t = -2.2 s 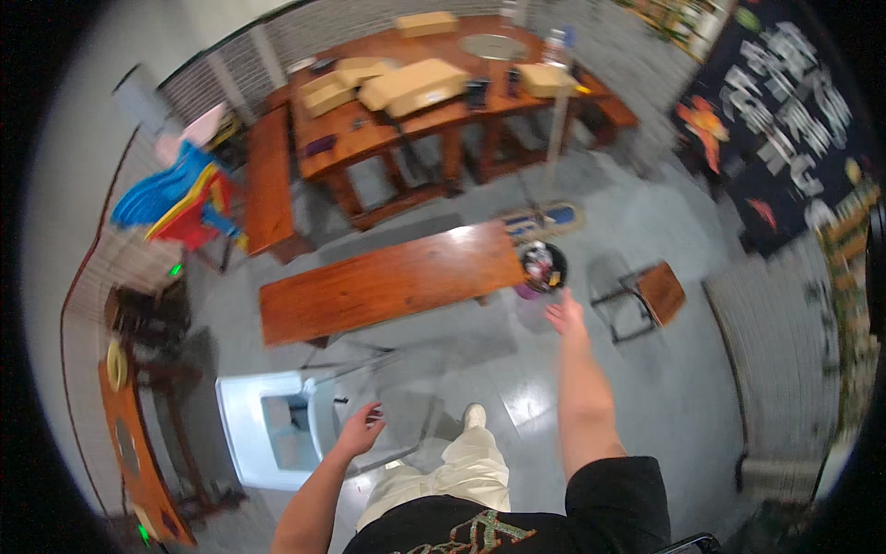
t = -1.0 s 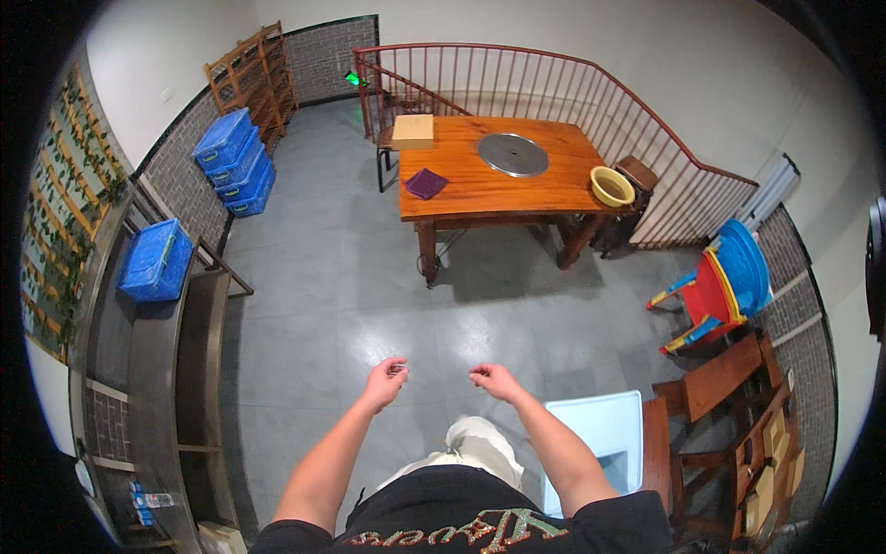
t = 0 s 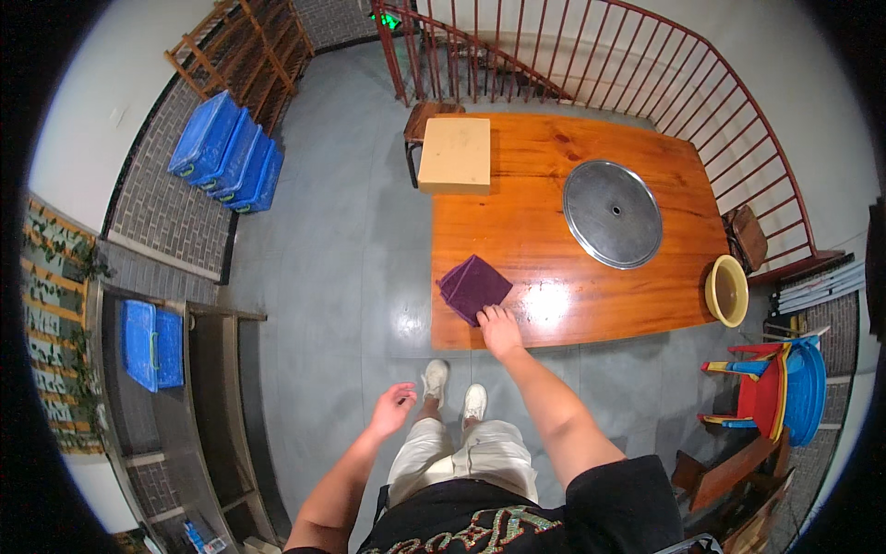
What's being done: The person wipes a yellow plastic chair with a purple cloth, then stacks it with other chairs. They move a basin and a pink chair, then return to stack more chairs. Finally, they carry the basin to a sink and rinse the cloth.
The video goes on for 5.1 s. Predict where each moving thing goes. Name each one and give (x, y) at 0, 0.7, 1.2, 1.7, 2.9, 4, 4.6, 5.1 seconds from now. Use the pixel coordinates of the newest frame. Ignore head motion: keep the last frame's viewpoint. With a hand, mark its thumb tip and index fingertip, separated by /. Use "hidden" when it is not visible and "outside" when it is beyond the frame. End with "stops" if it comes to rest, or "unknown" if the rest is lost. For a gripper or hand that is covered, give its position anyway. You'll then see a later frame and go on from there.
purple cloth: (475, 288) (481, 230) (542, 244) (537, 274) (732, 326) (744, 303) (742, 457) outside
yellow plastic basin: (727, 291) (727, 291) (727, 291) (727, 291) (727, 291) (717, 311) (717, 437) outside
left hand: (414, 398)/(412, 387) (443, 298)/(447, 279) (439, 297)/(443, 280) (456, 293)/(461, 276) (674, 314)/(677, 304) (703, 282)/(705, 282) (727, 392)/(730, 392) outside
right hand: (482, 328)/(482, 314) (455, 262)/(476, 234) (515, 274)/(547, 257) (508, 308)/(525, 285) (713, 333)/(703, 324) (716, 347)/(712, 347) (686, 467)/(684, 464) outside

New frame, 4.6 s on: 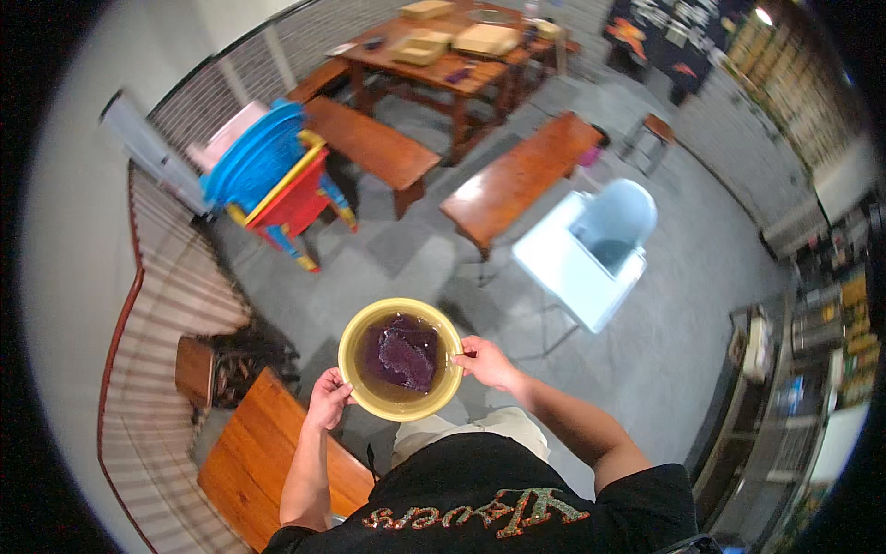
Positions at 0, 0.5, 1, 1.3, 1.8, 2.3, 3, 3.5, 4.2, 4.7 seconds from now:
purple cloth: (406, 355) (644, 356) (736, 370) (762, 354) (788, 300) (798, 254) (807, 236) (817, 255) hidden hidden
yellow plastic basin: (400, 359) (647, 357) (741, 369) (766, 352) (790, 297) (799, 251) (808, 234) (818, 253) (836, 282) (842, 304)
left hand: (351, 384)/(347, 377) (607, 335)/(610, 324) (726, 340)/(728, 337) (754, 327)/(754, 324) (779, 280)/(778, 276) (794, 235)/(792, 235) (803, 220)/(803, 221) (817, 239)/(817, 242) (833, 270)/(831, 272) (842, 293)/(840, 294)
right hand: (454, 359)/(450, 354) (667, 387)/(663, 384) (742, 405)/(740, 400) (767, 383)/(767, 378) (796, 321)/(794, 316) (802, 274)/(801, 271) (811, 253)/(809, 251) (818, 271)/(816, 273) (837, 294)/(836, 296) (840, 317)/(839, 319)

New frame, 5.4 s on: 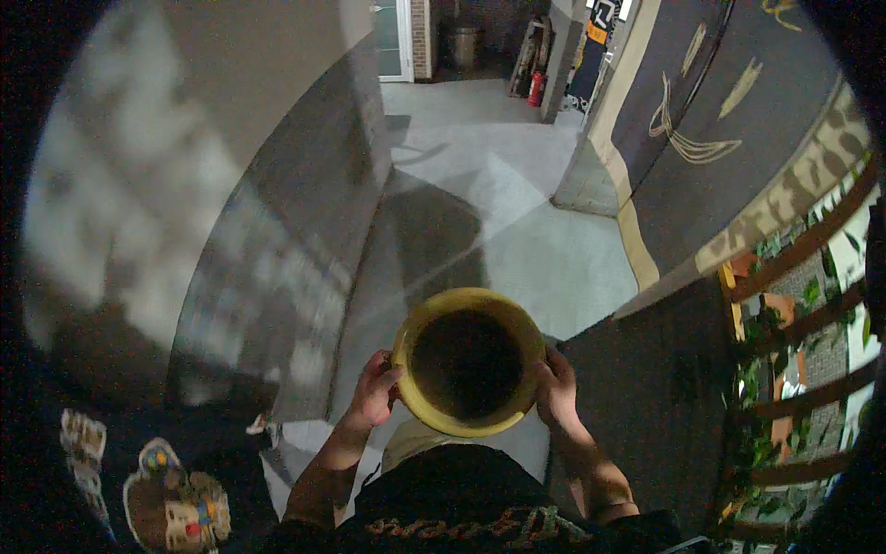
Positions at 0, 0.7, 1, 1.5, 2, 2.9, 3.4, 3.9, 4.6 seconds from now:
purple cloth: hidden hidden hidden hidden (443, 39) (384, 22) (348, 23) (310, 31) (284, 44)
yellow plastic basin: (468, 361) (492, 138) (484, 99) (470, 55) (441, 39) (383, 22) (346, 23) (310, 31) (284, 45)
left hand: (402, 373)/(402, 363) (451, 138)/(451, 141) (450, 98)/(450, 101) (447, 58)/(445, 60) (424, 41)/(421, 42) (371, 26)/(369, 28) (341, 27)/(338, 29) (306, 33)/(302, 36) (279, 53)/(275, 54)
right hand: (538, 361)/(533, 347) (531, 133)/(529, 137) (517, 95)/(515, 99) (495, 52)/(494, 53) (461, 37)/(459, 38) (396, 18)/(394, 19) (355, 18)/(351, 20) (319, 25)/(316, 28) (291, 38)/(291, 34)

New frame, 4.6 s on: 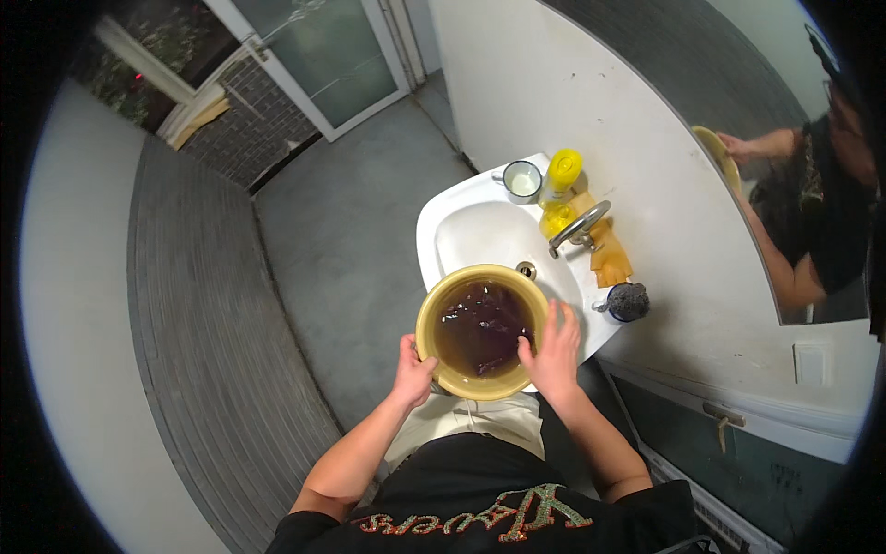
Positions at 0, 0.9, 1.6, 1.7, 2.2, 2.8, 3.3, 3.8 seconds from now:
purple cloth: (486, 330) (513, 292) (547, 295) (555, 292) (562, 292) (557, 297) (560, 316) (549, 333)
yellow plastic basin: (483, 332) (490, 288) (484, 271) (482, 265) (492, 246) (505, 227) (492, 246) (498, 276)
left hand: (437, 359)/(425, 338) (447, 274)/(452, 256) (445, 256)/(450, 239) (444, 250)/(450, 233) (451, 233)/(464, 217) (451, 229)/(464, 224) (443, 239)/(455, 224) (461, 263)/(460, 248)
right hand: (530, 335)/(554, 300) (506, 303)/(525, 281) (546, 276)/(550, 282) (553, 274)/(558, 279) (567, 277)/(569, 274) (563, 283)/(563, 282) (566, 302)/(567, 302) (561, 324)/(570, 320)

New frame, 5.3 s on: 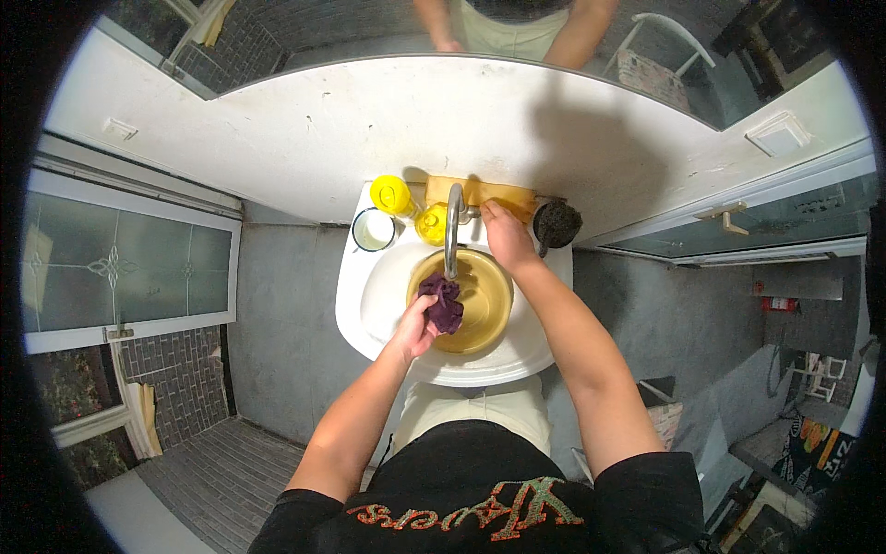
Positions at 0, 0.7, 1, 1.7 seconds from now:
purple cloth: (442, 303) (452, 290) (452, 293) (464, 286)
left hand: (434, 299)/(441, 286) (447, 276)/(443, 261) (443, 279)/(448, 267) (440, 275)/(444, 272)
right hand: (483, 216)/(486, 205) (486, 241)/(484, 225) (487, 254)/(484, 236) (468, 292)/(470, 282)

